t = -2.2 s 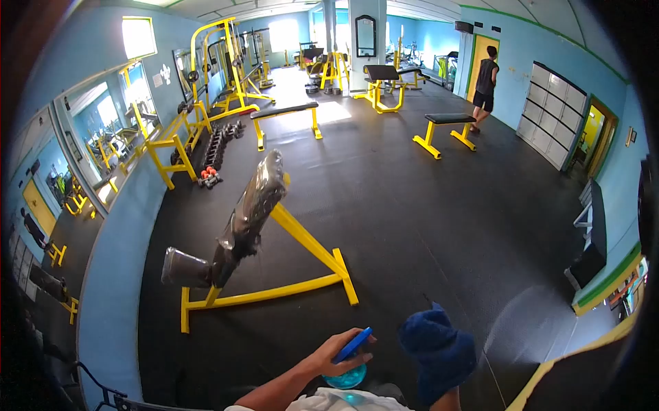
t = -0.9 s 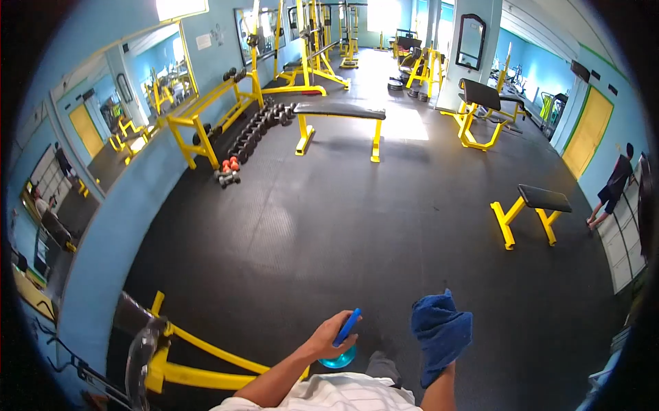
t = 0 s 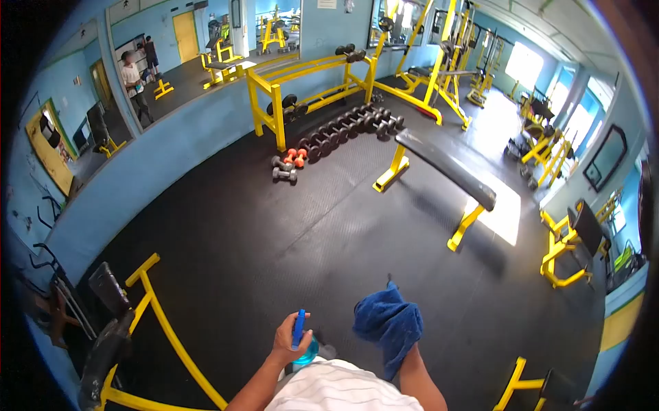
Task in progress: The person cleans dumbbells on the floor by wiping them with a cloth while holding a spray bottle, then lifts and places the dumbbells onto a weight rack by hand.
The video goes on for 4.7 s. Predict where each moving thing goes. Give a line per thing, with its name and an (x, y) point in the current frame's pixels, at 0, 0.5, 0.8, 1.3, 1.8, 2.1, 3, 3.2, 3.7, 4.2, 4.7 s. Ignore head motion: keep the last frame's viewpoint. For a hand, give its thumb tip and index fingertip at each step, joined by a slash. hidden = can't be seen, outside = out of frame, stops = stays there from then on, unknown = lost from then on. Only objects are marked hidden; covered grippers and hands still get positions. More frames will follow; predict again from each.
teal spray bottle with blue trigger: (302, 341) (330, 213) (330, 157) (326, 112) (345, 90) (356, 81) (380, 73) (380, 82) (393, 114) (393, 122) (393, 128)
blue and gray cloth: (388, 323) (400, 211) (388, 141) (367, 104) (385, 101) (384, 75) (393, 58) (390, 63) (383, 121) (378, 134) (377, 132)
left hand: (310, 334)/(306, 317) (337, 210)/(332, 199) (333, 154)/(327, 147) (330, 111)/(326, 105) (348, 90)/(346, 86) (358, 81)/(357, 78) (382, 73)/(379, 73) (383, 81)/(379, 82) (393, 113)/(390, 116) (393, 121)/(390, 124) (392, 126)/(390, 130)
right hand: (396, 291)/(387, 302) (408, 194)/(400, 197) (386, 132)/(385, 134) (373, 98)/(364, 98) (393, 96)/(385, 97) (389, 73)/(385, 74) (394, 56)/(392, 58) (391, 61)/(389, 63) (384, 121)/(382, 123) (378, 132)/(375, 132) (379, 129)/(374, 128)

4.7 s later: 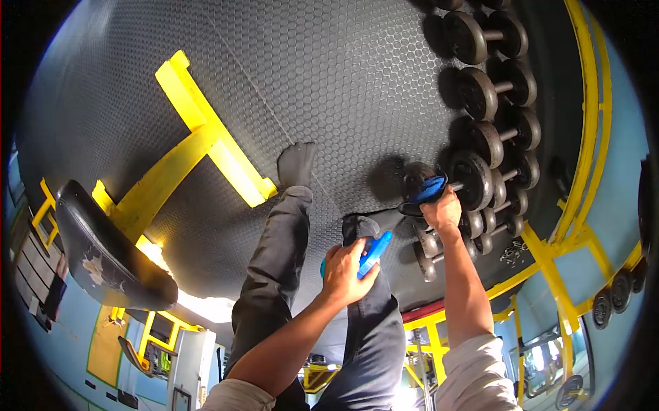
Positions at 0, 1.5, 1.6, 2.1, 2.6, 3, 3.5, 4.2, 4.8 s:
teal spray bottle with blue trigger: (366, 259) (394, 271) (391, 265) (368, 250) (349, 239) (355, 242) (351, 240) (347, 239) (334, 232)
blue and gray cloth: (424, 191) (445, 263) (448, 247) (396, 215) (396, 214) (407, 208) (401, 216) (419, 143) (437, 249)
large worn black dumbbell: (450, 186) (406, 180) (406, 180) (406, 180) (406, 180) (407, 177) (411, 179) stops
left hand: (376, 266)/(368, 242) (393, 273)/(398, 253) (391, 269)/(396, 247) (371, 252)/(369, 227) (352, 235)/(341, 208) (357, 238)/(350, 211) (352, 236)/(346, 208) (350, 234)/(337, 206) (337, 226)/(318, 201)
right hand: (427, 207)/(443, 193) (440, 278)/(441, 270) (442, 261)/(442, 254) (379, 246)/(381, 210) (385, 242)/(398, 208) (374, 221)/(399, 190) (366, 235)/(388, 200) (412, 158)/(417, 162) (416, 268)/(417, 265)

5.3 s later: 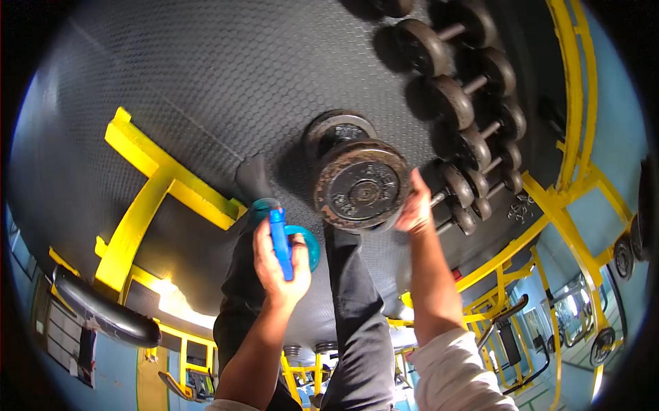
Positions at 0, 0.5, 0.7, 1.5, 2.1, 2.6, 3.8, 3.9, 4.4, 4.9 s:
teal spray bottle with blue trigger: (289, 247) (243, 242) (227, 240) (308, 246) (311, 250) (292, 250) (267, 240) (274, 241) (270, 236) (287, 235)
blue and gray cloth: (396, 218) (335, 104) (311, 142) (336, 176) (357, 205) (284, 100) (293, 87) (334, 86) (311, 101) (345, 131)
large worn black dumbbell: (355, 172) (320, 172) (327, 159) (355, 170) (322, 147) (277, 105) (310, 87) (310, 87) (303, 88) (292, 91)
left hand: (295, 241)/(271, 214) (253, 238)/(222, 212) (236, 235)/(205, 214) (317, 251)/(300, 216) (318, 256)/(301, 225) (302, 254)/(285, 215) (276, 245)/(263, 208) (284, 248)/(269, 209) (280, 243)/(263, 208) (296, 241)/(281, 208)
right hand: (414, 166)/(378, 169) (294, 176)/(308, 164) (299, 222)/(309, 209) (387, 193)/(379, 182) (350, 161)/(359, 143) (256, 42)/(295, 55) (323, 91)/(335, 95) (333, 108)/(349, 106) (273, 142)/(281, 131) (332, 129)/(348, 116)

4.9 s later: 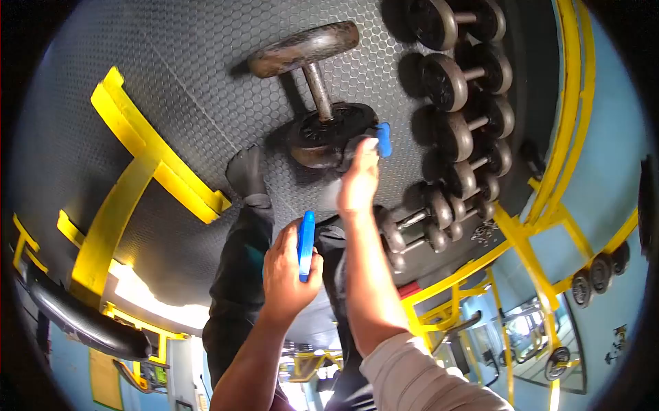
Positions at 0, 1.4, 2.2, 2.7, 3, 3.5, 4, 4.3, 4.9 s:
teal spray bottle with blue trigger: (305, 248) (282, 261) (260, 254) (286, 254) (267, 249) (268, 258) (322, 340) (305, 383) (282, 325)
blue and gray cloth: (367, 149) (350, 132) (401, 107) (412, 131) (311, 89) (322, 91) (278, 278) (268, 362) (189, 284)
left hand: (314, 254)/(302, 219) (284, 257)/(263, 226) (271, 252)/(240, 222) (294, 262)/(283, 222) (276, 254)/(262, 211) (280, 264)/(267, 224) (340, 340)/(338, 313) (327, 389)/(295, 364) (302, 316)/(226, 275)
right hand: (357, 145)/(370, 134) (353, 165)/(343, 145) (389, 139)/(400, 129) (418, 161)/(410, 155) (301, 76)/(321, 68) (320, 110)/(345, 103) (332, 272)/(272, 294) (316, 346)/(311, 314) (368, 104)/(370, 117)

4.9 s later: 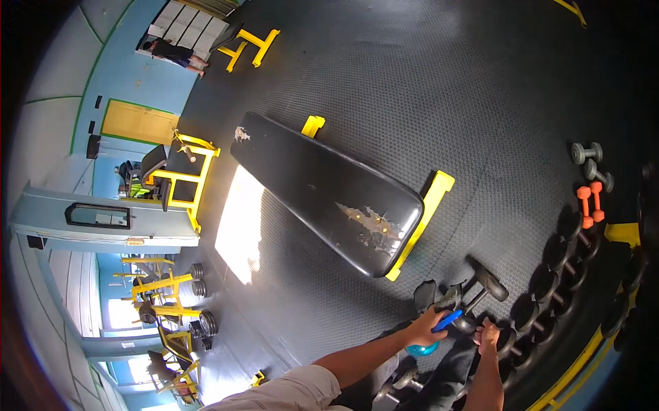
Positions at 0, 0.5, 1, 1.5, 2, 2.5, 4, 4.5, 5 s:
teal spray bottle with blue trigger: (435, 332) (457, 326) (445, 320) (432, 327) (450, 360) (585, 344) hidden hidden hidden
blue and gray cloth: (432, 297) (450, 292) (454, 293) (443, 297) (475, 329) (616, 298) hidden hidden hidden
large worn black dumbbell: (477, 299) (477, 299) (475, 303) (470, 305) (477, 361) (576, 391) hidden hidden hidden
left hand: (445, 335)/(451, 310) (468, 327)/(473, 306) (456, 322)/(456, 308) (441, 326)/(444, 313) (460, 363)/(465, 347) (594, 338)/(603, 317) unknown
right hand: (486, 319)/(481, 323) (475, 306)/(478, 307) (469, 294)/(476, 292) (466, 295)/(464, 296) (476, 347)/(471, 350) (582, 372)/(578, 374) unknown

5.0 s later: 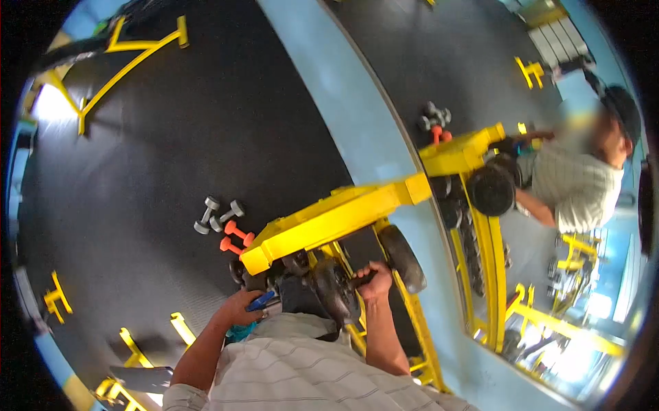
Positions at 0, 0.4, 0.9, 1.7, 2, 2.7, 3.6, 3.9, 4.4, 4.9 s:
teal spray bottle with blue trigger: (252, 313) (246, 315) (230, 323) (217, 329) (213, 327) (207, 369) outside outside outside outside
blue and gray cloth: (259, 285) (264, 288) (252, 307) (233, 313) (229, 307) (223, 359) outside outside outside outside
large worn black dumbbell: (369, 277) (361, 267) (368, 264) (367, 262) (369, 269) stops
left hand: (263, 318)/(263, 297) (256, 321)/(264, 306) (239, 324)/(248, 313) (223, 331)/(231, 320) (220, 328)/(228, 317) (213, 371)/(222, 361) outside outside outside outside
right hand: (372, 262)/(372, 267) (361, 254)/(357, 246) (369, 253)/(379, 260) (367, 249)/(380, 259) (360, 289)/(374, 289) (314, 380)/(321, 378) outside/(257, 408) (237, 408)/(248, 406) outside outside

